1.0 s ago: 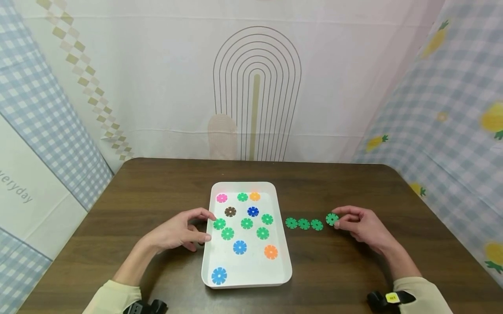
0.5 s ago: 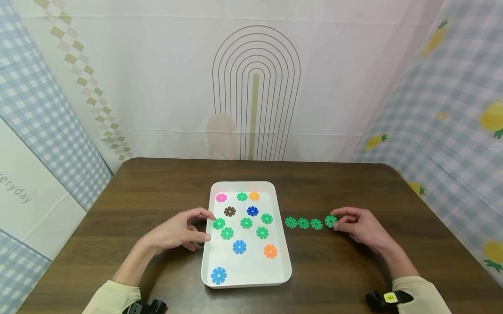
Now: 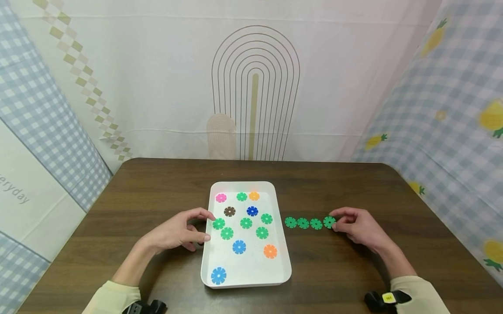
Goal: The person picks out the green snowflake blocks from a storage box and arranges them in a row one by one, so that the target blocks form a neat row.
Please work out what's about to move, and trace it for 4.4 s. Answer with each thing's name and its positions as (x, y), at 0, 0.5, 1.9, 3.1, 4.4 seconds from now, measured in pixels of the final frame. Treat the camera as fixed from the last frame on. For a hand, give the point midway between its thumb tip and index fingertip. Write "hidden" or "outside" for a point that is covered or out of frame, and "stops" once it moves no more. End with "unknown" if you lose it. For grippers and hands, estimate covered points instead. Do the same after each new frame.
right hand: (332, 221) (330, 213) (264, 232) (265, 232) (264, 225)

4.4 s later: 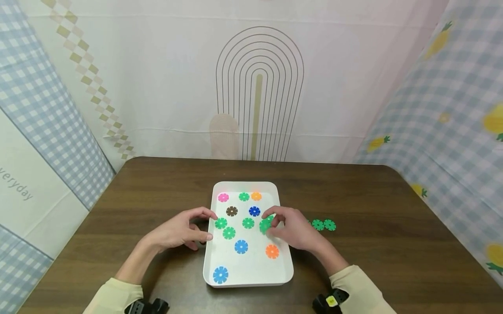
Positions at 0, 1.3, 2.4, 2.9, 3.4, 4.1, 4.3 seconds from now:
green snowflake block: (266, 226) (275, 218) (306, 213) (323, 213) (332, 216) (343, 220) (345, 222)
right hand: (266, 225) (277, 216) (309, 213) (327, 213) (335, 216) (346, 219) (346, 221)

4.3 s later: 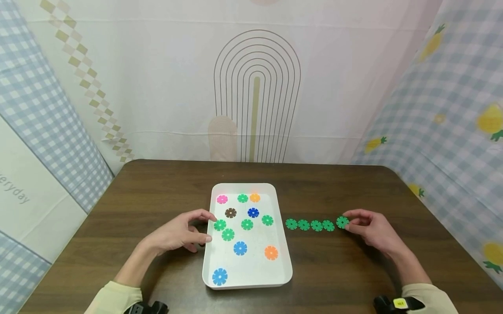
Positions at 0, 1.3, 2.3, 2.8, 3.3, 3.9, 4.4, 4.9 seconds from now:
right hand: (344, 221) (346, 224) (301, 208) (282, 212) (274, 216) (268, 221) stops

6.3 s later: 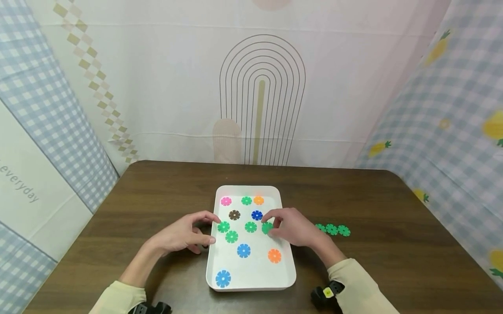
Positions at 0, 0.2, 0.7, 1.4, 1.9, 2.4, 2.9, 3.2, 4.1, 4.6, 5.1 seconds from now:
green snowflake block: (267, 228) (268, 228) (268, 226) (271, 222) (277, 220) (286, 220) (298, 220) (308, 221) (334, 222) (349, 220) (355, 223)
right hand: (267, 228) (267, 228) (268, 225) (272, 222) (278, 221) (286, 220) (298, 221) (308, 221) (335, 221) (350, 219) (355, 222)

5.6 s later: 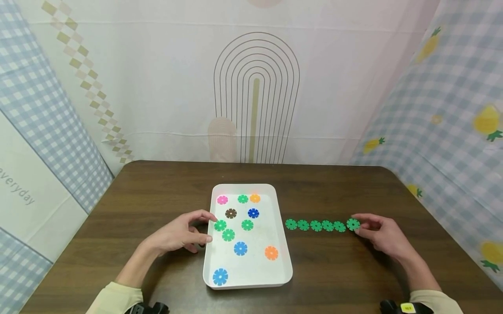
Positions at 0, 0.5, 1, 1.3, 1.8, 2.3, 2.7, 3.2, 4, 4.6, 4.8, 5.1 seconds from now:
right hand: (354, 224) (354, 226) (356, 227) (352, 212) (303, 199) (259, 215) (254, 220) (251, 223) stops

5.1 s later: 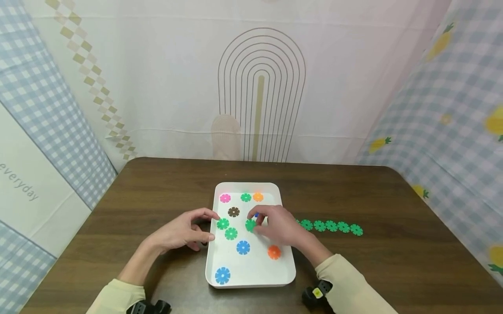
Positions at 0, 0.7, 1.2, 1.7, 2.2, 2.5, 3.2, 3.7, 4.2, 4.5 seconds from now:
green snowflake block: (251, 225) (256, 218) (265, 215) (278, 214) (297, 214) (311, 217) (332, 219) (348, 217) (359, 216) (366, 219)
right hand: (253, 225) (259, 218) (268, 214) (281, 212) (301, 215) (314, 216) (336, 217) (351, 216) (362, 215) (369, 217)

